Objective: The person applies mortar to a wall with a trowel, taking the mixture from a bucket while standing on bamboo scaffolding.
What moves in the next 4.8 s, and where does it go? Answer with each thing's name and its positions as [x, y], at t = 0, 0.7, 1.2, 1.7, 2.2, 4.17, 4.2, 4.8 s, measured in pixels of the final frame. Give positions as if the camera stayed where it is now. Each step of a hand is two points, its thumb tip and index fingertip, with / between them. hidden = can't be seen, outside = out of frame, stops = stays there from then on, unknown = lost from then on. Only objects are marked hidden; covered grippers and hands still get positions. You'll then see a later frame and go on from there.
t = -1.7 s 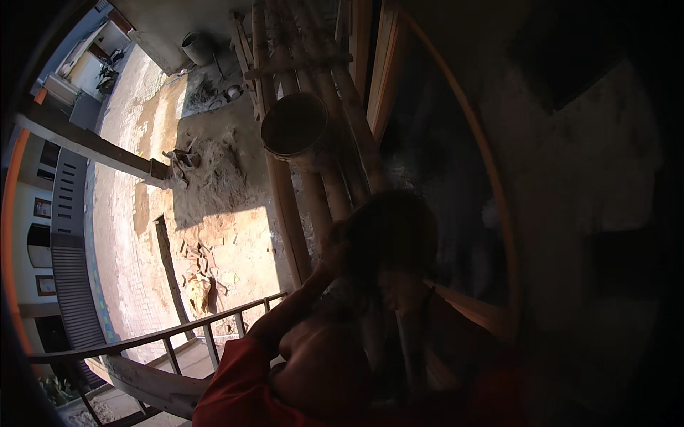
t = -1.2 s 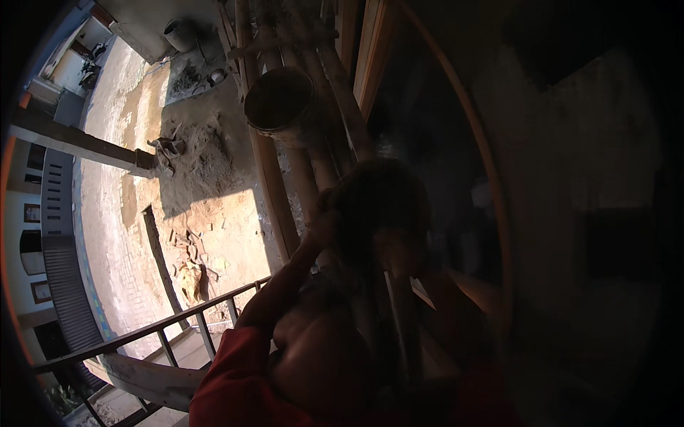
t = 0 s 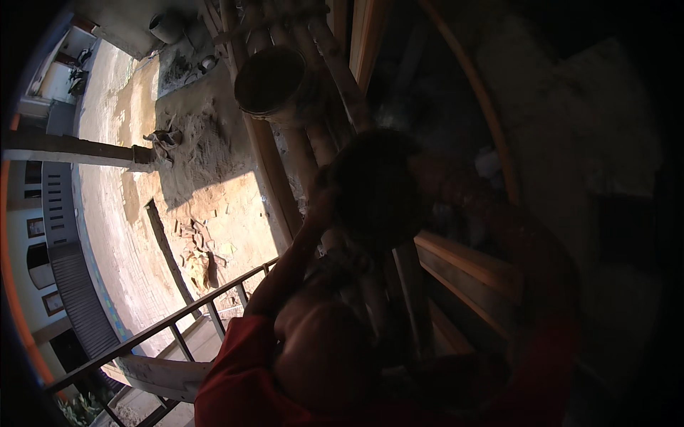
left hand: [340, 189]/[338, 165] [342, 193]/[341, 175] [343, 196]/[340, 173] [339, 193]/[336, 170] [337, 191]/[335, 168] [333, 186]/[330, 173] [334, 184]/[332, 174] [329, 191]/[323, 163]
right hand: [405, 190]/[405, 187] [421, 179]/[426, 173] [409, 204]/[412, 201] [396, 233]/[384, 225] [399, 205]/[398, 199] [389, 202]/[390, 202] [385, 204]/[388, 203] [404, 186]/[403, 180]

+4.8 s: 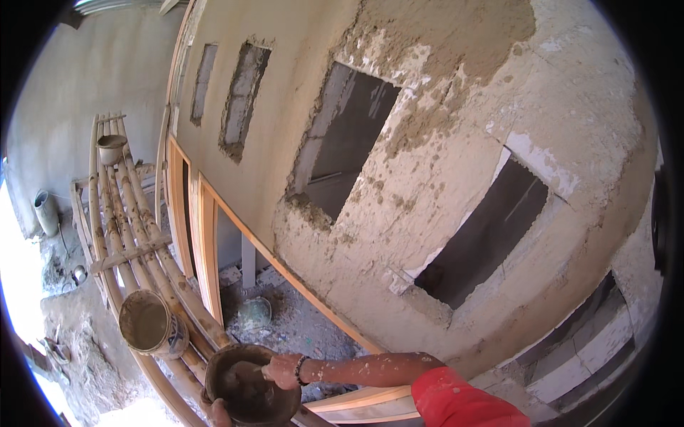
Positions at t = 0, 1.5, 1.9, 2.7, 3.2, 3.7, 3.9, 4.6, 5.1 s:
right hand: [274, 379]/[272, 375] [262, 380]/[263, 377] [286, 398]/[284, 394] [280, 399]/[281, 399] [270, 378]/[272, 376] [284, 390]/[285, 386] [287, 401]/[288, 398] [285, 408]/[284, 404] [277, 378]/[281, 377]

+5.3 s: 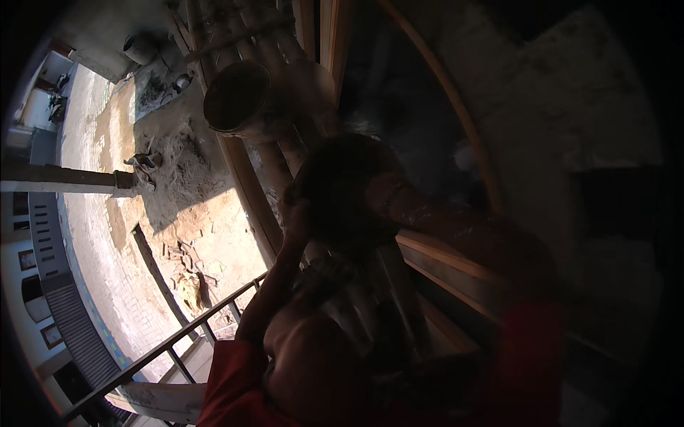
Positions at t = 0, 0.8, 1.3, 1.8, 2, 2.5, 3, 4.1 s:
dark mortar bucket: [348, 192] [350, 189] [346, 191] [352, 190] [348, 190] [350, 182] [352, 178] [347, 177]
left hand: [308, 203]/[303, 183] [305, 200]/[297, 174] [310, 201]/[305, 171] [310, 217]/[294, 186] [313, 217]/[294, 183] [302, 169]/[301, 144] [306, 151]/[309, 125] [305, 151]/[313, 127]
right hand: [377, 206]/[380, 202] [368, 199]/[368, 200] [388, 179]/[389, 174] [375, 221]/[379, 218] [377, 196]/[380, 195] [387, 204]/[396, 202] [382, 216]/[382, 208] [388, 210]/[389, 213]

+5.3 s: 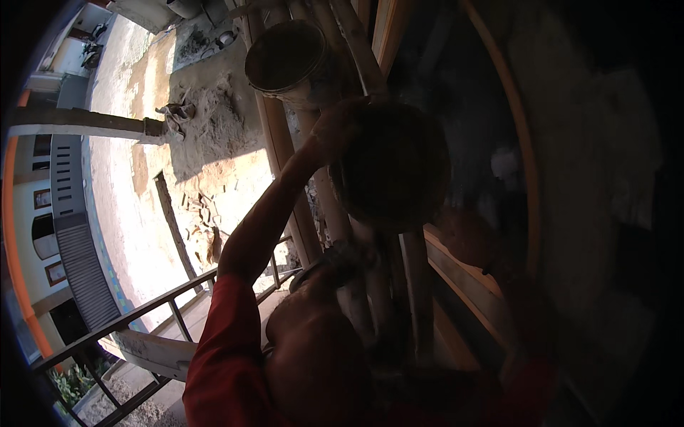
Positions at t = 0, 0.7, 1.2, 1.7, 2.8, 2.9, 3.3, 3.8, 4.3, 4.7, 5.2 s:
dark mortar bucket: [390, 165] [385, 162] [377, 166] [382, 163] [385, 159] [384, 159] [386, 162] [389, 167] [392, 161] [403, 166] [404, 170]
trowel with wooden handle: [421, 218] hidden hidden hidden hidden hidden hidden hidden [472, 103] [525, 166] [537, 183]
left hand: [357, 128]/[368, 101] [330, 190]/[315, 159] [296, 146]/[336, 129] [300, 154]/[332, 134] [360, 190]/[350, 173] [364, 196]/[361, 187] [361, 199]/[353, 180] [360, 215]/[363, 196] [343, 201]/[339, 194] [360, 219]/[363, 208] [351, 182]/[347, 168]
right hand: [440, 226]/[439, 213] [471, 157]/[463, 138] [406, 153]/[398, 152] [455, 177]/[451, 160] [412, 166]/[417, 166] [406, 172]/[411, 169] [436, 188]/[437, 182] [416, 194]/[419, 189] [504, 170]/[505, 154] [529, 232]/[536, 209] [538, 246]/[542, 227]

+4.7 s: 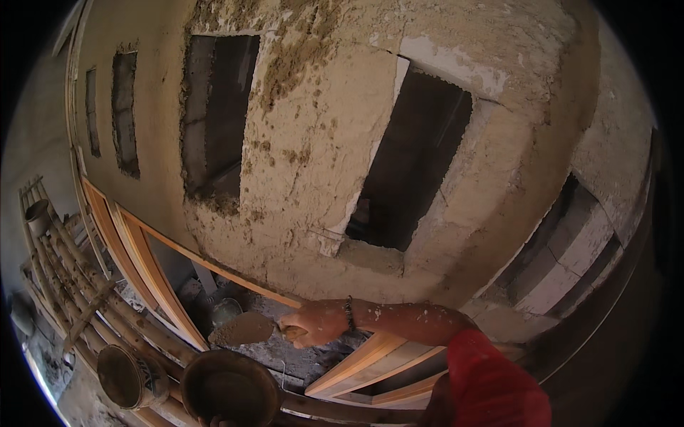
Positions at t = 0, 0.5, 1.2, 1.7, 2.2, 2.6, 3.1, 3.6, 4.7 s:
dark mortar bucket: [230, 390] [232, 391] [234, 392] [230, 394] [228, 391] [231, 395] [232, 392] [237, 387] [280, 385]
trowel with wooden handle: [254, 329] [276, 320] [229, 378] [238, 404] [230, 390] [224, 384] [238, 395] hidden hidden
left hand: outside [222, 423]/[211, 418] [236, 426]/[231, 420] [229, 425]/[226, 417] [222, 423]/[221, 417] [229, 426]/[224, 419] [231, 421]/[215, 411] [237, 416]/[223, 407] [265, 407]/[248, 395]
right hand: [298, 347]/[289, 331] [317, 338]/[310, 326] [249, 381]/[249, 378] [260, 402]/[262, 402] [254, 402]/[254, 402] [249, 378]/[245, 375] [263, 397]/[263, 392] [260, 386]/[258, 382] [298, 383]/[294, 378]

